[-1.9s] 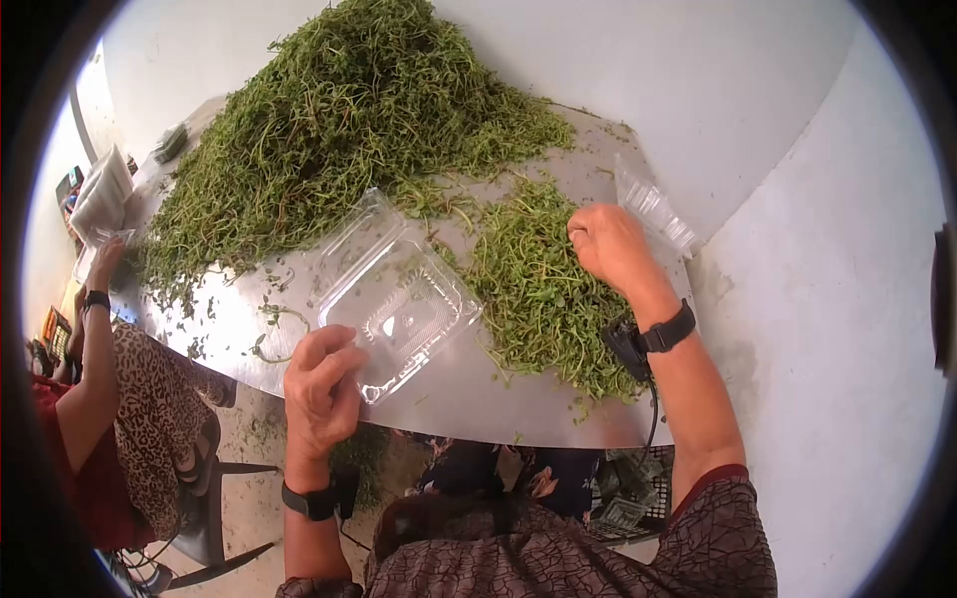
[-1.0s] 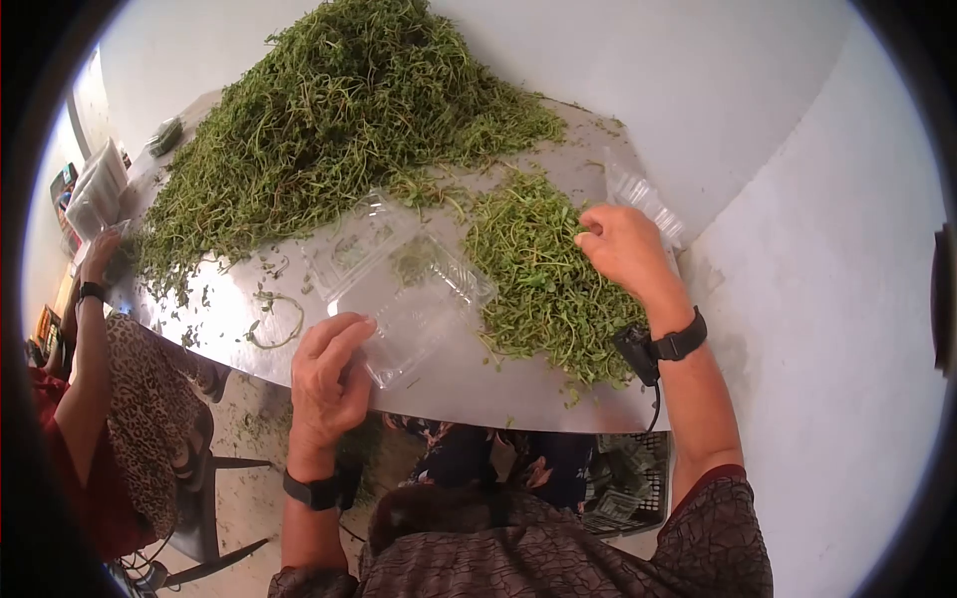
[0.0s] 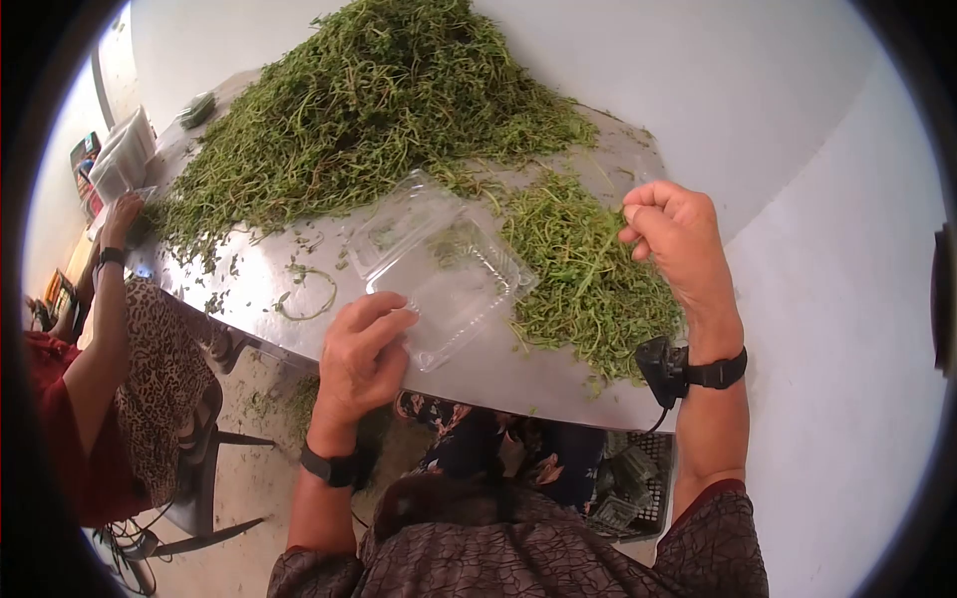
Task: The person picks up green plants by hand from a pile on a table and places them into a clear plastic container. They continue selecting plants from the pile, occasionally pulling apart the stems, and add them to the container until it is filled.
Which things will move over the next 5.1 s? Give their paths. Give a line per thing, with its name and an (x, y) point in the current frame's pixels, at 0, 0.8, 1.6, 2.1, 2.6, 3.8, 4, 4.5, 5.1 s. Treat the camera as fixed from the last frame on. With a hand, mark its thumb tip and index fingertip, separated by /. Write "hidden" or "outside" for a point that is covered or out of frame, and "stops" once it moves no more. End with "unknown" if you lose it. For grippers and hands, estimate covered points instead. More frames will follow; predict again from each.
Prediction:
clear plastic clamshell container: (441, 271) (421, 275) (425, 276) (424, 273) (422, 276) (427, 279) (429, 278) (426, 281) (413, 283)
green plant sprig: (606, 247) (445, 314) (445, 314) (445, 314) (445, 314) hidden hidden hidden hidden
right hand: (631, 210)/(620, 217) (552, 253)/(547, 268) (608, 230)/(618, 232) (639, 228)/(642, 234) (584, 192)/(573, 203) (634, 248)/(639, 250) (621, 246)/(634, 253) (644, 251)/(642, 252) (520, 251)/(517, 241)

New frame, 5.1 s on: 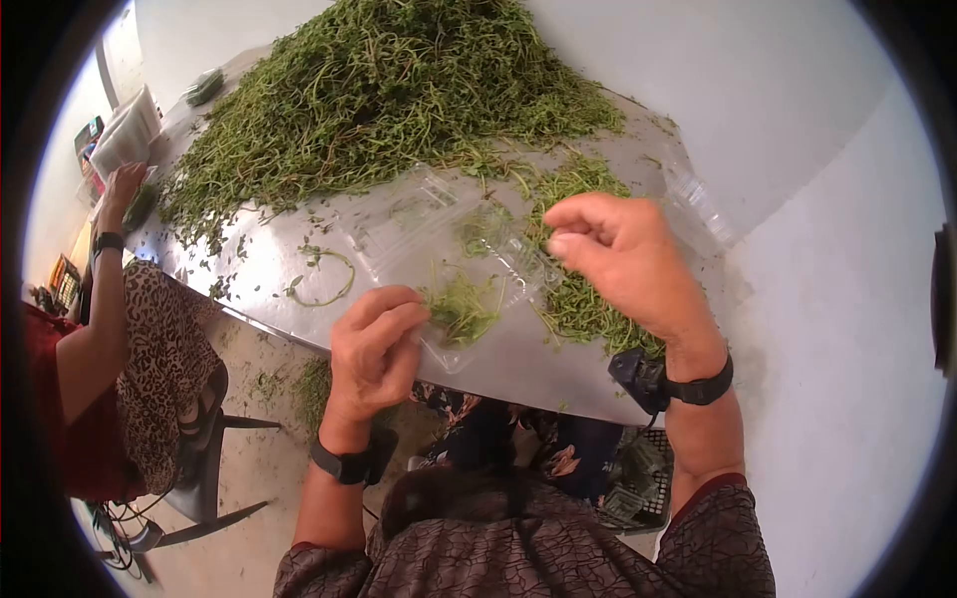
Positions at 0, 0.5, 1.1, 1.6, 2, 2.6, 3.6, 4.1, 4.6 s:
left hand: (405, 335)/(421, 315) (405, 338)/(421, 314) (404, 334)/(418, 316) (405, 334)/(421, 314) (406, 336)/(422, 315) (404, 338)/(420, 319) (405, 332)/(420, 315) (402, 335)/(421, 315) (380, 360)/(387, 309)
right hand: (563, 240)/(558, 229) (647, 233)/(656, 231) (687, 222)/(685, 230) (583, 239)/(580, 236) (600, 256)/(597, 247) (645, 242)/(648, 234) (556, 281)/(551, 266) (543, 325)/(537, 303) (527, 349)/(520, 326)

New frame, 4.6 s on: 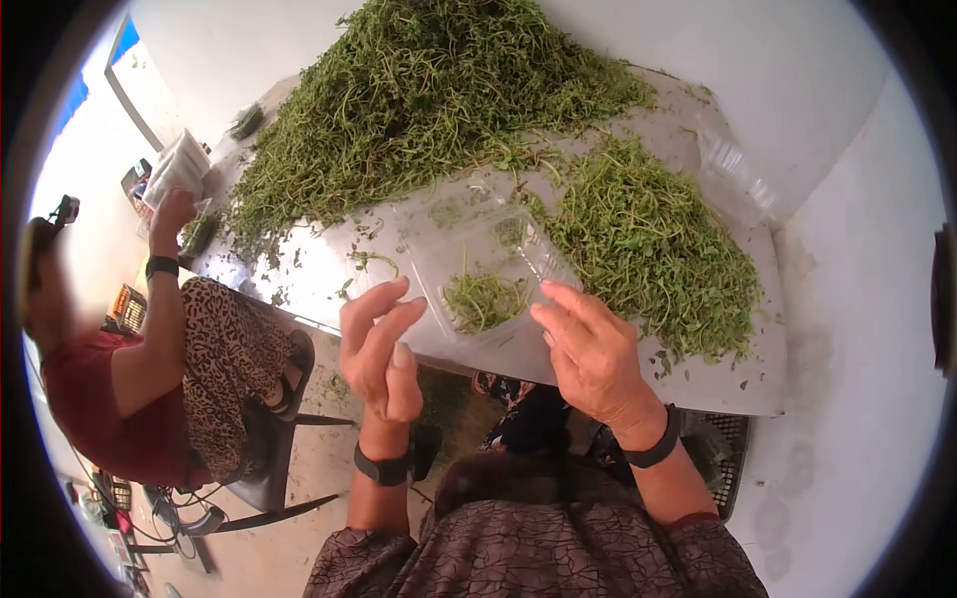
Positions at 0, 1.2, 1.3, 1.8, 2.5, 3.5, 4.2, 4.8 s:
clear plastic clamshell container: (478, 263) (495, 263) (489, 262) (497, 255) (487, 255) (477, 257) stops
left hand: (406, 343)/(413, 299) (413, 344)/(401, 311) (420, 325)/(411, 296) (486, 309)/(474, 284) (502, 344)/(497, 307) (518, 322)/(519, 292) (510, 312)/(527, 291) (501, 311)/(526, 287)
right hand: (556, 331)/(543, 308) (544, 355)/(527, 320) (545, 354)/(526, 320) (542, 354)/(526, 320) (545, 347)/(534, 310) stops

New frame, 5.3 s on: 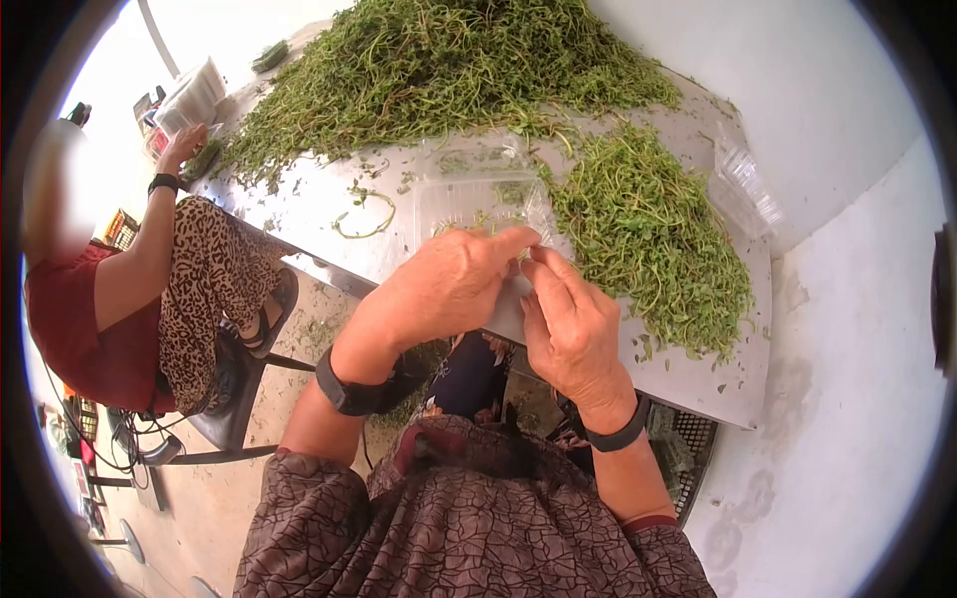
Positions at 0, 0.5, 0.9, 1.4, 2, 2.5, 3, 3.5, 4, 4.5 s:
clear plastic clamshell container: (481, 206) (476, 208) (480, 206) (471, 207) (466, 202) (463, 204) (463, 206) (451, 208) (464, 208) (466, 207)
left hand: (498, 270)/(528, 237) (419, 226)/(445, 195) (407, 241)/(429, 216) (413, 240)/(418, 245) stops
right hand: (537, 298)/(531, 265) (533, 302)/(530, 263) (538, 298)/(535, 261) (665, 233)/(663, 210) (663, 192)/(676, 198) (706, 191)/(702, 198) (673, 179)/(662, 177) (555, 192)/(555, 185) (674, 209)/(679, 200) (667, 220)/(674, 223)

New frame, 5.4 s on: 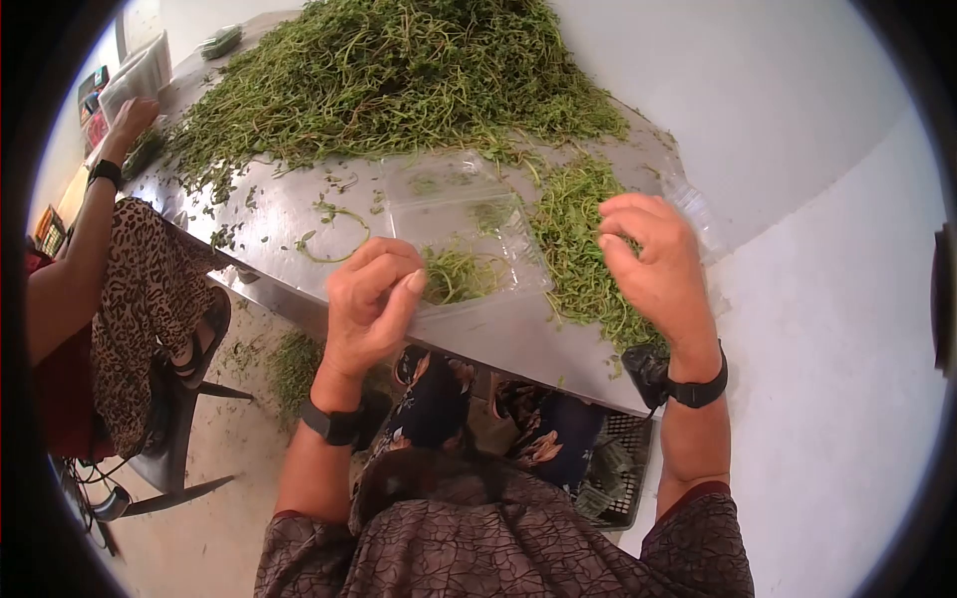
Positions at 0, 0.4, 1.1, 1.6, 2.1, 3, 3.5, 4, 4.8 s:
left hand: (417, 277)/(413, 279) (416, 277)/(414, 278) (413, 283)/(414, 269) (414, 284)/(414, 272) (415, 280)/(415, 273) (417, 282)/(417, 271) (413, 286)/(409, 264) (493, 374)/(515, 368) (671, 273)/(687, 256)
right hand: (618, 235)/(614, 235) (575, 225)/(577, 217) (632, 240)/(639, 235) (659, 227)/(657, 230) (656, 217)/(654, 226) (570, 281)/(570, 278) (568, 320)/(564, 314) (579, 329)/(579, 331) (646, 349)/(639, 347)

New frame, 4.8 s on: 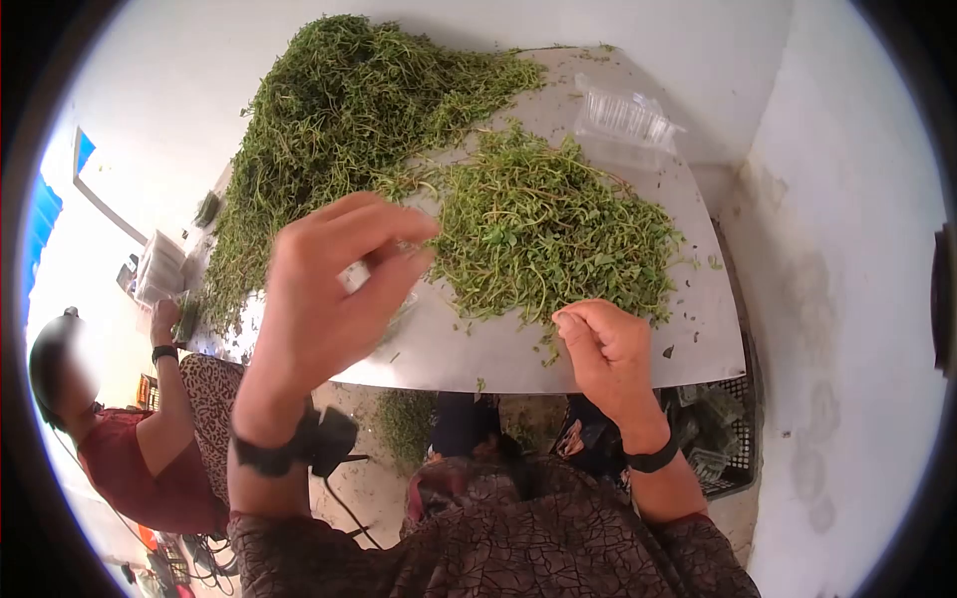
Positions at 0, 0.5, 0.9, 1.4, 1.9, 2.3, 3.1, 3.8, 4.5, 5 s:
green plant sprig: hidden hidden hidden (433, 208) (318, 266) hidden hidden hidden hidden hidden
left hand: (409, 264)/(426, 231) (511, 236)/(517, 214) (487, 219)/(484, 218) (414, 201)/(406, 207) (304, 262)/(309, 264) (321, 273)/(329, 276) (409, 299)/(420, 269) (510, 278)/(525, 275) (348, 290)/(349, 272) (436, 240)/(446, 223)

